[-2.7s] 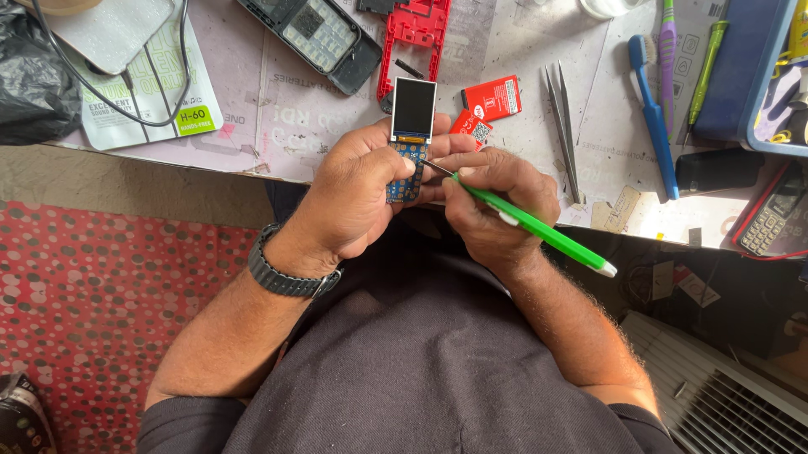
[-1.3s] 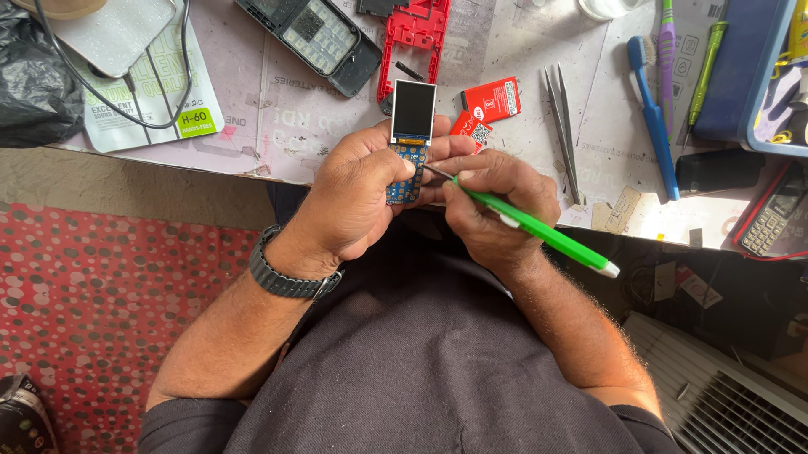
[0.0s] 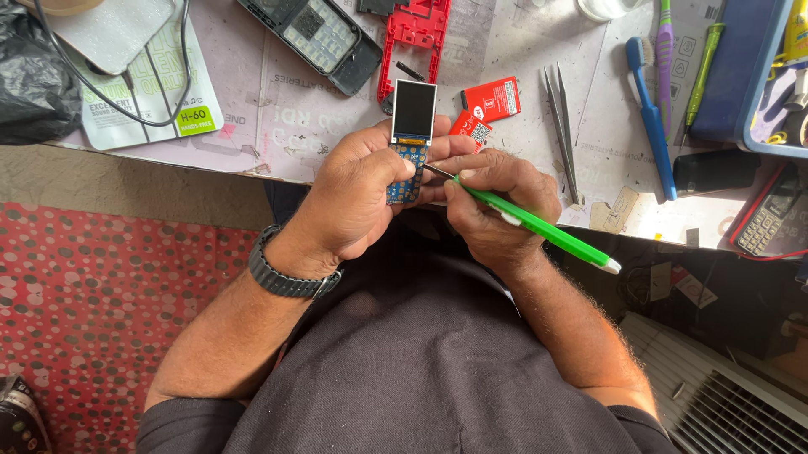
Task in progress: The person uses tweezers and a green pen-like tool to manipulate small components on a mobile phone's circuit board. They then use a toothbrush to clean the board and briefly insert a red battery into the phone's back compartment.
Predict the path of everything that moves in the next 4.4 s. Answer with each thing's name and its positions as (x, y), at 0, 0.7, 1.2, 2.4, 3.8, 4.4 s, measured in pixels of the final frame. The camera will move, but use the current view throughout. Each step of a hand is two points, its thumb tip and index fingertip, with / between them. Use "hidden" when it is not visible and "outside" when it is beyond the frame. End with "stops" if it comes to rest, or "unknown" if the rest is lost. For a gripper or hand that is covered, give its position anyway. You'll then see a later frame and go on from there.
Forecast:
blue phone circuit board with screen: (410, 141) (399, 146) (396, 149) (403, 115) (405, 109) (403, 109)
green pen-like cutter tool: (524, 218) (620, 248) (608, 153) (608, 153) (608, 153) hidden
purple and green toothbrush: (665, 53) (665, 53) (665, 53) outside (633, 116) (629, 95)
left hand: (404, 163)/(445, 123) (395, 168)/(439, 129) (393, 168)/(434, 132) (398, 143)/(443, 90) stops
right hand: (450, 176)/(475, 175) (573, 173)/(581, 174) (672, 126)/(666, 117) (713, 22)/outside (626, 119)/(643, 99) (544, 121)/(570, 71)

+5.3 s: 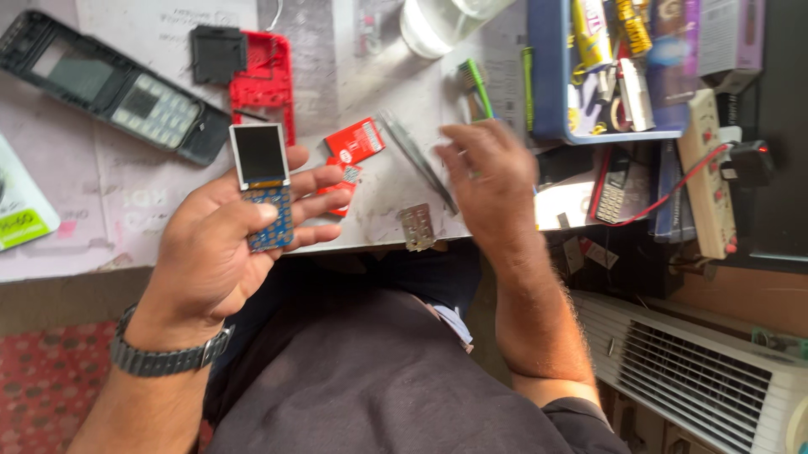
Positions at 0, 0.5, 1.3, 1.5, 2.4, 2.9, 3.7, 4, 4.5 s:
blue phone circuit board with screen: (265, 187) (266, 188) (275, 173) (276, 172) (276, 173) (277, 172) stops
green pen-like cutter tool: hidden (477, 136) (432, 234) (404, 241) stops
left hand: (265, 212)/(304, 155) (269, 212)/(305, 155) (274, 202)/(307, 140) (277, 199)/(307, 140) (273, 199)/(302, 143) (272, 197)/(303, 142) (277, 195)/(304, 139) (281, 188)/(304, 141) (279, 198)/(304, 139)
right hand: (440, 145)/(448, 126) (477, 158)/(492, 153) (379, 234)/(364, 212) (347, 219)/(348, 205) (330, 213)/(340, 206) stops

